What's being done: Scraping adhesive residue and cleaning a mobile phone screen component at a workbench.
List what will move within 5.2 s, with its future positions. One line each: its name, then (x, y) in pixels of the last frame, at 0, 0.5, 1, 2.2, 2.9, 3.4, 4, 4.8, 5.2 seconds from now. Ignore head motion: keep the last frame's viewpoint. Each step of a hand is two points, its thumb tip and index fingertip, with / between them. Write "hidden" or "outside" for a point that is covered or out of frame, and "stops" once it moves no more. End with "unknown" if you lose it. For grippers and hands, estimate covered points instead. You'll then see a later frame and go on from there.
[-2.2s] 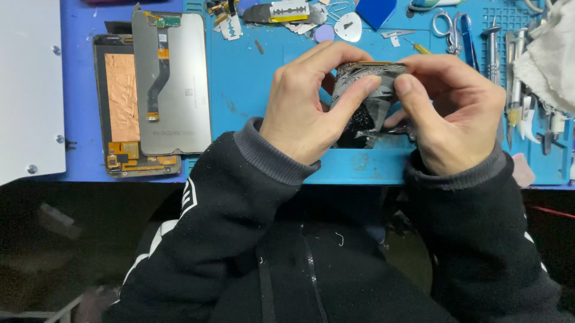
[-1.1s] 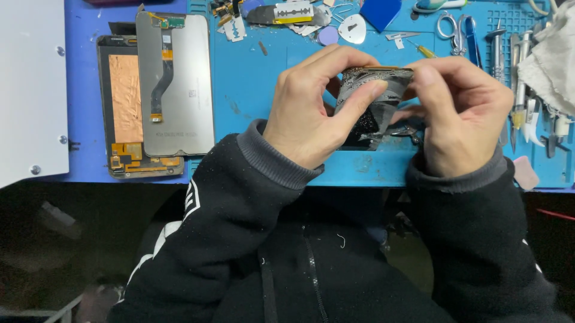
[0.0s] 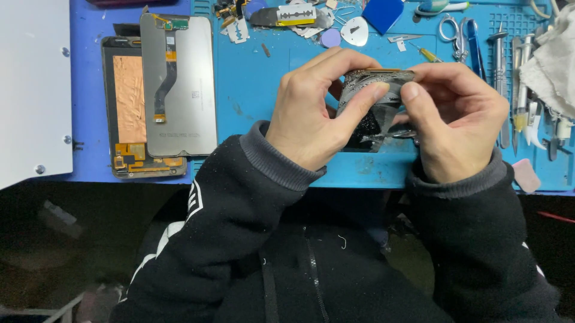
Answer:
right hand: (406, 91)/(413, 75) (417, 78)/(415, 77) (412, 74)/(412, 76) (409, 79)/(410, 68) (430, 74)/(421, 66) (414, 80)/(412, 73) (394, 77)/(410, 75) (392, 75)/(408, 71) (403, 80)/(409, 69)

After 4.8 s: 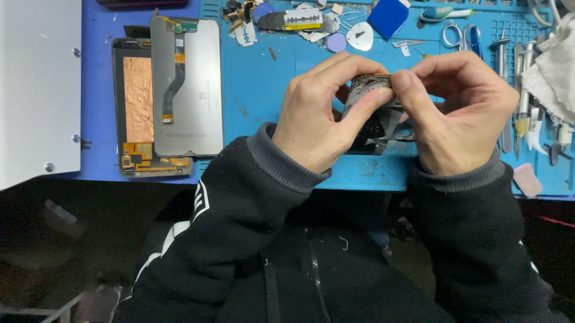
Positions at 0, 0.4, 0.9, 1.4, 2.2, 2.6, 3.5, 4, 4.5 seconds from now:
right hand: (399, 79)/(416, 75) (411, 84)/(417, 74) (430, 80)/(415, 67) (426, 85)/(415, 68) (410, 84)/(410, 79) (407, 79)/(408, 81) (411, 87)/(411, 74) (408, 87)/(410, 77) (409, 83)/(411, 82)

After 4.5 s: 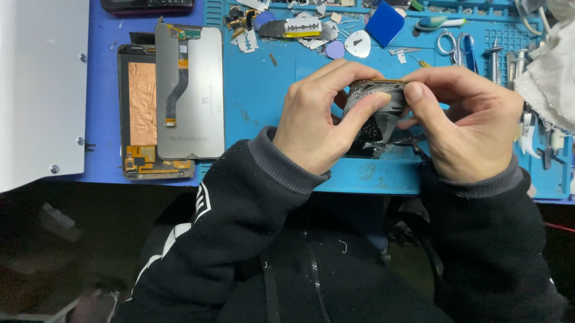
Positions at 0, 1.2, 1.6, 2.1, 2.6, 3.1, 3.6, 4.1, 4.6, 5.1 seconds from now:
right hand: (404, 86)/(407, 85) (426, 85)/(415, 81) (409, 86)/(406, 82) (414, 85)/(408, 81) (416, 84)/(410, 80) (416, 86)/(409, 81) (421, 86)/(411, 81) (429, 86)/(413, 81) (417, 85)/(412, 82) (410, 83)/(406, 80)

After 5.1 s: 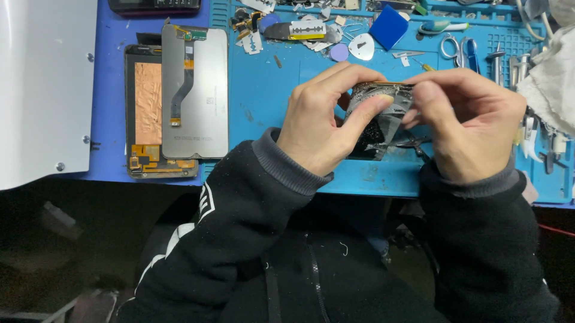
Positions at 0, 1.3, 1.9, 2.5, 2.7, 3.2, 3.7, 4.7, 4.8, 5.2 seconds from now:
left hand: (384, 102)/(383, 88) (383, 103)/(381, 88) (385, 103)/(382, 87) (386, 103)/(384, 90) (385, 103)/(383, 90) (384, 103)/(382, 88) (384, 101)/(387, 87) (383, 93)/(389, 83) (381, 92)/(395, 83) (394, 92)/(402, 83)
right hand: (417, 88)/(413, 86) (425, 96)/(414, 84) (434, 108)/(427, 88) (418, 103)/(421, 99) (416, 113)/(418, 97) (419, 101)/(417, 82) (396, 109)/(408, 87) (393, 112)/(406, 90) (394, 113)/(406, 90) (397, 111)/(410, 87)

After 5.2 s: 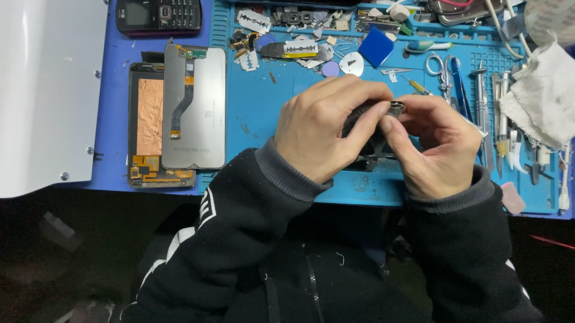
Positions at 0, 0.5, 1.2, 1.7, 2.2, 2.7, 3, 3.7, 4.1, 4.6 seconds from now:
left hand: (380, 107)/(387, 99) (389, 104)/(376, 99) (385, 106)/(379, 103) (387, 107)/(379, 103) (386, 112)/(380, 100) (389, 116)/(384, 102) (381, 105)/(383, 100) (358, 106)/(367, 78) (378, 105)/(372, 102) (366, 109)/(371, 99)

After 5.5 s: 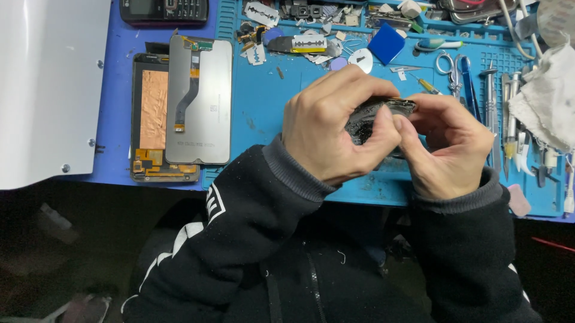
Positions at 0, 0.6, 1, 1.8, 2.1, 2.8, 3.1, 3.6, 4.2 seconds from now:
left hand: (387, 111)/(392, 98) (400, 108)/(395, 99) (390, 106)/(401, 96) (384, 108)/(398, 92) (397, 108)/(395, 97) (400, 107)/(387, 97) (392, 108)/(384, 104) (395, 106)/(385, 104) (397, 109)/(391, 105)

